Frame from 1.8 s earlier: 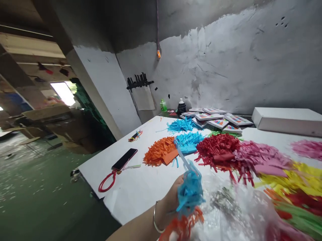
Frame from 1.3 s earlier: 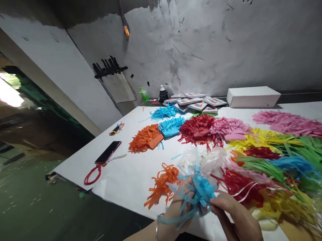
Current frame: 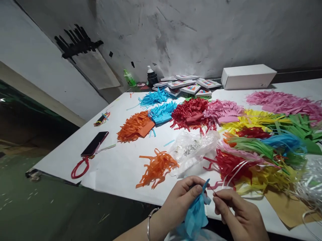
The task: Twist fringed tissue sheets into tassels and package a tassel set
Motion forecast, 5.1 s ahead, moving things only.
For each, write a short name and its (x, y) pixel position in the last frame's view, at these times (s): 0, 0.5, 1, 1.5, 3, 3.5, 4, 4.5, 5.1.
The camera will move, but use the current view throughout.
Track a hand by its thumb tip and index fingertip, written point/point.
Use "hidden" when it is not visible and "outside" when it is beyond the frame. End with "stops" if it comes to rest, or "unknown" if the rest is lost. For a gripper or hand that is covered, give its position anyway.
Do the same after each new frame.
blue tissue tassel: (196, 214) (196, 213) (196, 210) (189, 213) (185, 210) (196, 199) stops
orange tissue tassel: (157, 168) (157, 168) (157, 168) (157, 168) (157, 168) (161, 164) (175, 202) (184, 187) (185, 199)
multicolored tassel garland on white string: (254, 163) (254, 163) (254, 163) (254, 163) (254, 163) (251, 162) (247, 162) stops
thin metal needle: (213, 191) (210, 189) (208, 188) (208, 189) (204, 185) (201, 180) (198, 174) (203, 174) (200, 180)
left hand: (203, 186)/(207, 188) (201, 186)/(204, 183) (202, 190)/(202, 184) (201, 186)/(204, 190) (208, 200)/(212, 201) (165, 161)/(171, 159) (181, 185)/(187, 192) (192, 188)/(197, 183) (193, 182)/(198, 184)
right hand: (216, 200)/(214, 204) (216, 201)/(214, 203) (213, 200)/(211, 203) (214, 200)/(211, 201) (209, 193)/(209, 197) unknown

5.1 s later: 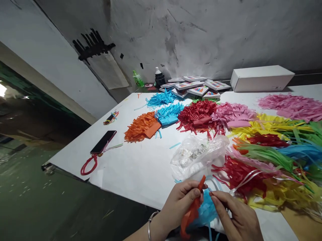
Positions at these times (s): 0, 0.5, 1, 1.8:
blue tissue tassel: (205, 209) (205, 209) (205, 209) (225, 194)
orange tissue tassel: (192, 209) (197, 209) (197, 210) (227, 178)
thin metal needle: (209, 189) hidden hidden (147, 156)
left hand: (202, 191)/(207, 193) (206, 197)/(210, 207) (206, 203)/(209, 214) (147, 150)/(142, 151)
right hand: (214, 201)/(208, 198) (210, 203)/(207, 202) (209, 203)/(206, 192) (258, 184)/(250, 181)

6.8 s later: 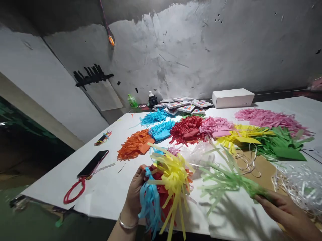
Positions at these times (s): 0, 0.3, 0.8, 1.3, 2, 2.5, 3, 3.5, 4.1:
blue tissue tassel: (150, 201) (162, 209) (150, 216) (153, 214) hidden hidden (176, 222) (165, 216) (172, 210)
orange tissue tassel: hidden (148, 211) (139, 217) (141, 211) (155, 203) (157, 203) (158, 203) (159, 203) (162, 207)
multicolored tassel garland on white string: (174, 187) (177, 191) (172, 199) (175, 197) (186, 198) (184, 199) (192, 203) (191, 205) (189, 199)
left hand: (148, 169)/(148, 171) (152, 178)/(151, 182) (146, 186)/(146, 188) (149, 189)/(147, 191) (201, 188)/(208, 191) (200, 189)/(205, 194) (175, 198)/(178, 192) (164, 178)/(165, 180) (167, 177)/(166, 181)
right hand: (257, 199)/(252, 196) (223, 221)/(218, 218) (223, 186)/(210, 176) (211, 173)/(209, 177) (284, 188)/(283, 181) (209, 192)/(199, 184) (219, 194)/(219, 201) (232, 188)/(227, 189) (247, 179)/(241, 176)

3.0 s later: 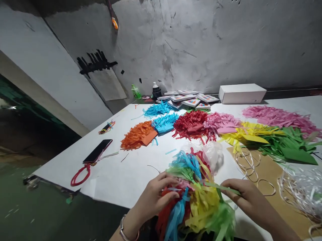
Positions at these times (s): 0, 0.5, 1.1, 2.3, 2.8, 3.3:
blue tissue tassel: (177, 214) (166, 208) (173, 202) (151, 207) (158, 212) (154, 201)
orange tissue tassel: (159, 195) (160, 195) (163, 199) (156, 180) (157, 179) (146, 192)
multicolored tassel garland on white string: (194, 197) (193, 200) (191, 193) (184, 196) (192, 194) (185, 193)
left hand: (177, 192)/(180, 186) (166, 171)/(167, 173) (169, 170)/(168, 173) (156, 175)/(156, 176) (158, 183)/(162, 184) (165, 159)/(163, 165)
right hand: (222, 191)/(221, 198) (236, 187)/(230, 187) (251, 178)/(245, 175) (273, 181)/(272, 176) (264, 178)/(263, 175) unknown

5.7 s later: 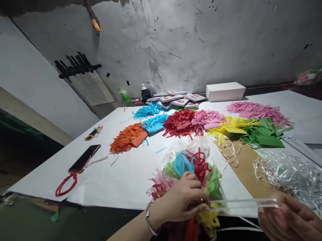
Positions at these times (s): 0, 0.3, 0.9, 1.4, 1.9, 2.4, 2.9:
multicolored tassel garland on white string: (185, 191) (184, 196) (174, 206) (177, 201) (178, 204) (187, 203) (185, 194)
left hand: (209, 206)/(209, 204) (201, 201)/(206, 190) (172, 177)/(178, 183) (184, 181)/(190, 179) (191, 191)/(196, 192) (189, 200)/(180, 162) (193, 214)/(187, 165)

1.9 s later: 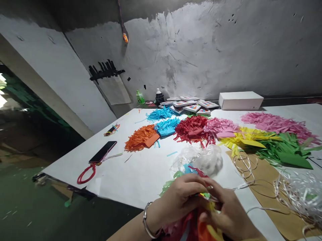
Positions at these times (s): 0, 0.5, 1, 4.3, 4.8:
multicolored tassel garland on white string: (194, 211) (201, 212) (199, 202) (153, 156) (180, 175)
left hand: (208, 200)/(213, 202) (203, 210)/(195, 168) (207, 225)/(202, 172) (156, 159)/(157, 152) (180, 177)/(183, 165)
right hand: (199, 208)/(197, 189) (204, 212)/(199, 199) (200, 201)/(195, 198) (246, 180)/(240, 181) (184, 183)/(182, 164)

